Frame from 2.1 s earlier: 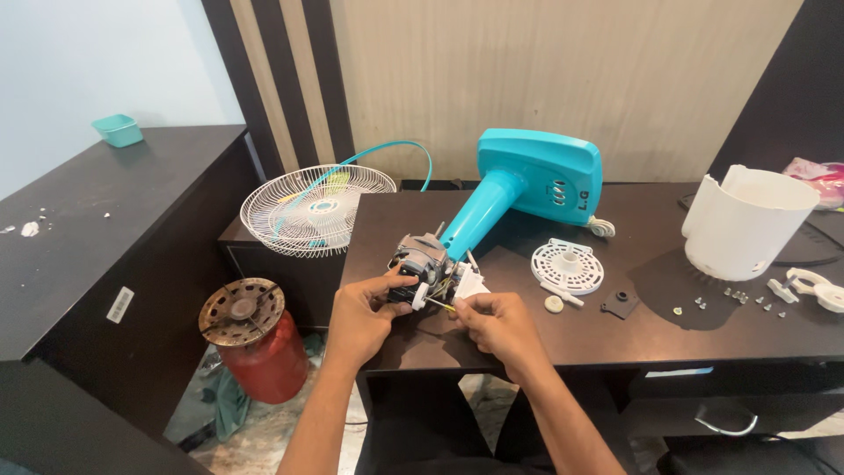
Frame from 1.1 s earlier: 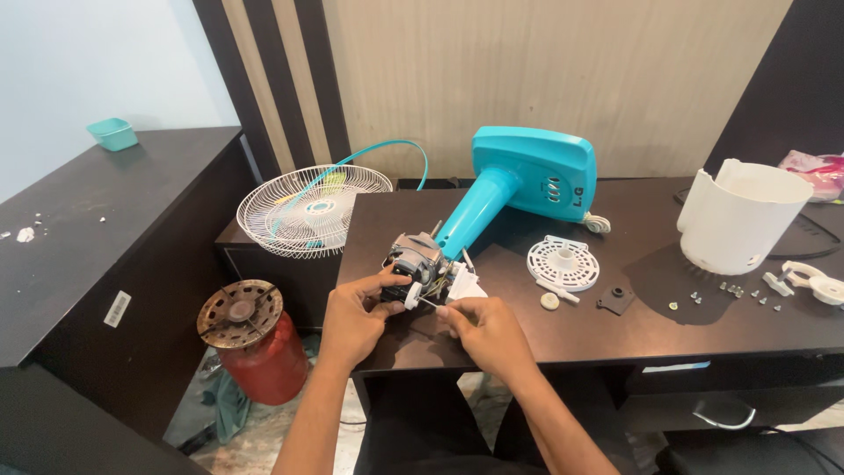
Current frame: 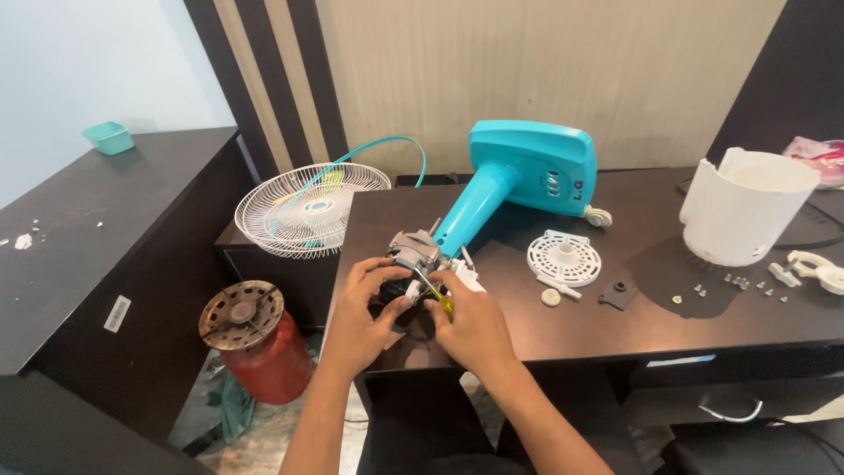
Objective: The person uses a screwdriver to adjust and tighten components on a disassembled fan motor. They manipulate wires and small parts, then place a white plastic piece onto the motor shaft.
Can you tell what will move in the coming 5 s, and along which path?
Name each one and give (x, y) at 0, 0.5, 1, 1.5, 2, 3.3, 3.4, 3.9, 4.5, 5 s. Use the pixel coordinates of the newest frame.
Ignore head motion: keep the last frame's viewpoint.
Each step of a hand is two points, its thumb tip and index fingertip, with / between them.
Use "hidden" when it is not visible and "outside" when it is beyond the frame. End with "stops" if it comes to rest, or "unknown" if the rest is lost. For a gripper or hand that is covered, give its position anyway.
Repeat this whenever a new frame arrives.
yellow-handled screwdriver: (437, 293) (436, 296) (448, 288) (446, 287) (475, 275) (496, 269) (491, 270) (517, 259) (480, 249) (447, 283)
left hand: (411, 301)/(406, 275) (410, 300)/(410, 278) (417, 305)/(412, 276) (415, 308)/(412, 275) (419, 310)/(413, 276) (426, 314)/(417, 276) stops
right hand: (431, 304)/(432, 281) (420, 311)/(425, 290) (432, 291)/(435, 292) (433, 291)/(431, 294) (460, 274)/(444, 284) (481, 268)/(462, 251) (477, 270)/(457, 255) (503, 254)/(488, 248) (453, 250)/(457, 229) (436, 285)/(427, 275)

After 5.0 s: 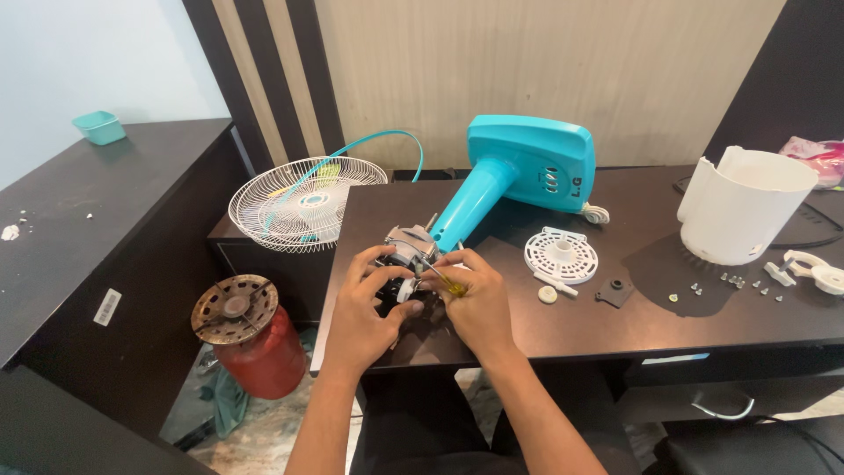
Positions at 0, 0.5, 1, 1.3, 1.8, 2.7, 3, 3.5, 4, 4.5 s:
yellow-handled screwdriver: (444, 280) (442, 279) (440, 278) (440, 276) (442, 279) (704, 283) (701, 283) (660, 265) (437, 290) (434, 284)
right hand: (433, 282)/(424, 272) (429, 282)/(421, 273) (429, 282)/(419, 271) (431, 278)/(422, 268) (429, 280)/(429, 264) (676, 290)/(693, 288) (672, 294)/(690, 292) (625, 271)/(635, 271) (422, 302)/(425, 293) (417, 292)/(416, 286)

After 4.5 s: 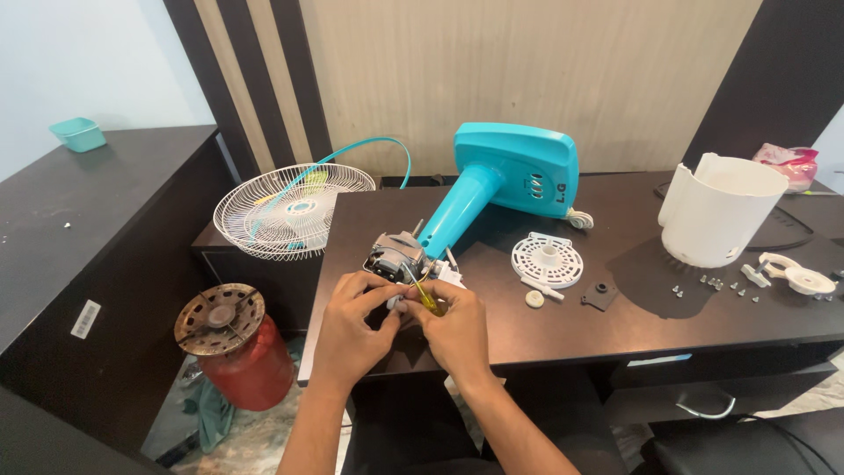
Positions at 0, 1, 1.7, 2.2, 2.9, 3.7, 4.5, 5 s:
right hand: (405, 300)/(404, 293) (407, 301)/(410, 295) (408, 304)/(409, 296) (416, 298)/(414, 294) (415, 298)/(413, 293) (409, 313)/(406, 311) (404, 317)/(404, 306) (407, 315)/(409, 314)

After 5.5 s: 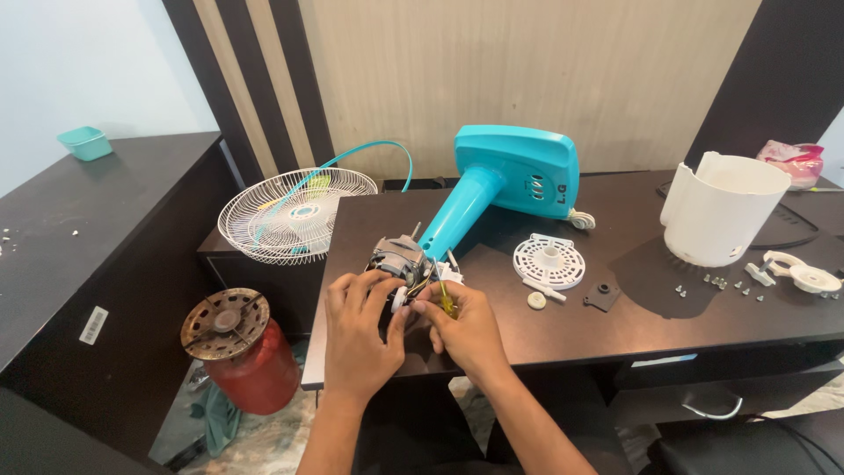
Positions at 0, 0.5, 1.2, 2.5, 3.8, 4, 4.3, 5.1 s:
yellow-handled screwdriver: (444, 294) (436, 294) (438, 290) (438, 286) (423, 290) (427, 291) (439, 292) (418, 294)

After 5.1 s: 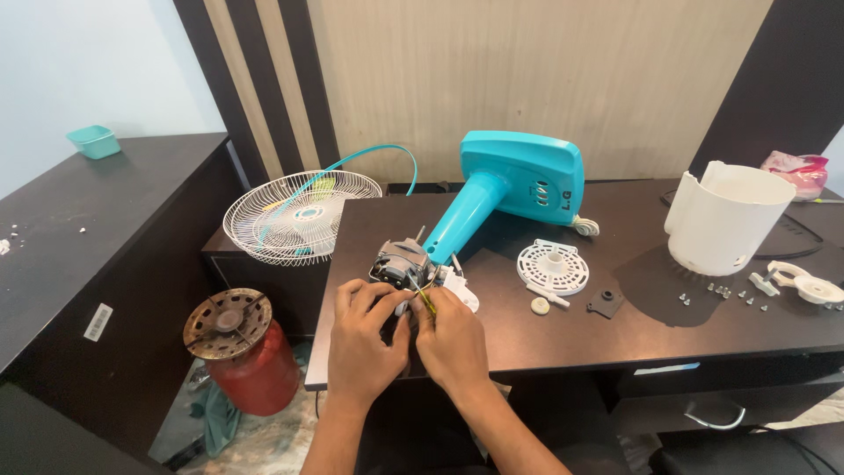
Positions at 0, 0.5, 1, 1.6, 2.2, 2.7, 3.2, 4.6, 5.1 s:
yellow-handled screwdriver: (423, 297) (453, 311) (447, 311) (444, 312) (446, 316) stops
right hand: (416, 300)/(419, 306) (441, 316)/(445, 297) (452, 320)/(449, 308) (450, 322)/(445, 309) (444, 324)/(447, 309) (446, 322)/(450, 308) (445, 326)/(449, 310) (439, 321)/(448, 309) (442, 318)/(446, 317)

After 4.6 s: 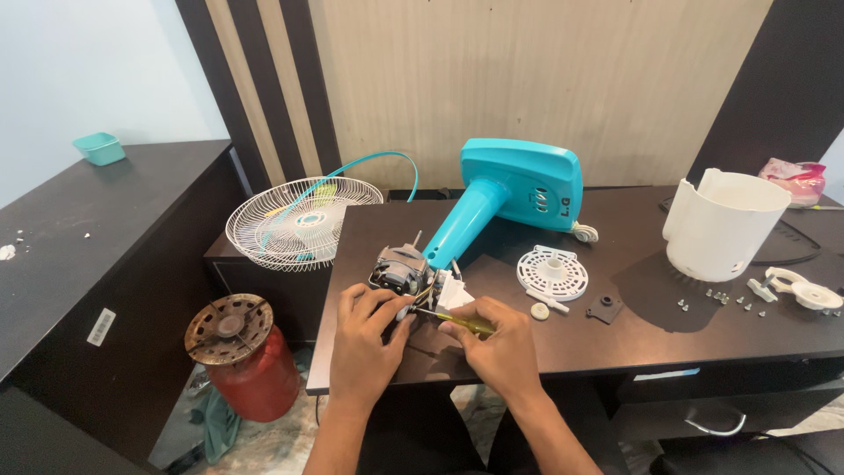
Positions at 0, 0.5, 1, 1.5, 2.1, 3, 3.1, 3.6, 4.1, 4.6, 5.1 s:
yellow-handled screwdriver: (452, 319) (453, 322) (450, 323) (446, 321) (450, 322) (449, 321) (449, 319) (449, 320) (448, 322) (435, 316) (435, 317)

